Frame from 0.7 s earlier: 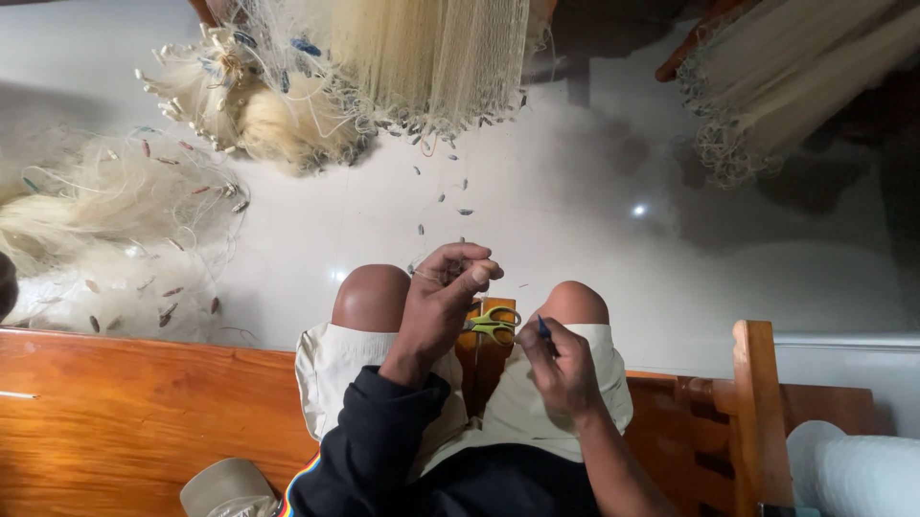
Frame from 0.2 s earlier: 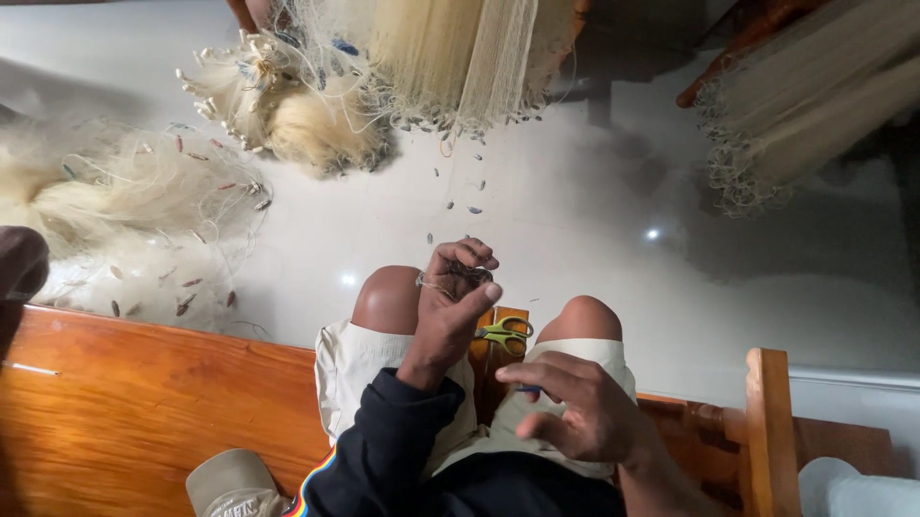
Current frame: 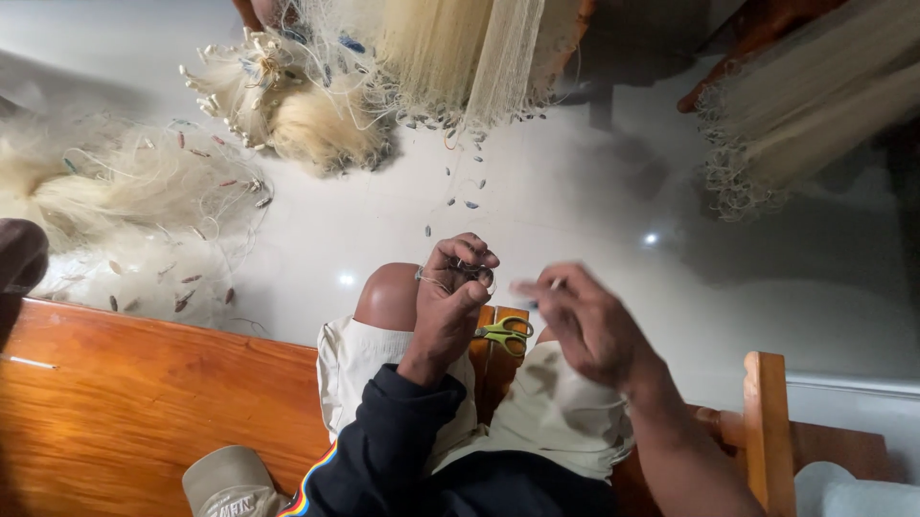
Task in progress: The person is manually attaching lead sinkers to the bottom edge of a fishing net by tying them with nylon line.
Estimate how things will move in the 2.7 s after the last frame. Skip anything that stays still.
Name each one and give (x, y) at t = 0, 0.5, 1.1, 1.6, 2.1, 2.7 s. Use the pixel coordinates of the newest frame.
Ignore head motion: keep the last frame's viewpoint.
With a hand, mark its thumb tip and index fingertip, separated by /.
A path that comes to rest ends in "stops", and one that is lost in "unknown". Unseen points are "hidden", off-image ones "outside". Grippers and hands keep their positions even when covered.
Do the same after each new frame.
blue netting needle: (535, 303) (496, 264) (501, 325) (533, 325) (610, 359) (508, 272)
left hand: (485, 286)/(467, 260) (476, 288)/(470, 266) (465, 295)/(489, 282) (494, 286)/(478, 282) (502, 269)/(475, 277) (467, 275)/(469, 269)
right hand: (544, 302)/(524, 298) (516, 250)/(519, 253) (489, 346)/(485, 365) (515, 336)/(506, 329) (570, 358)/(553, 348) (527, 276)/(514, 255)

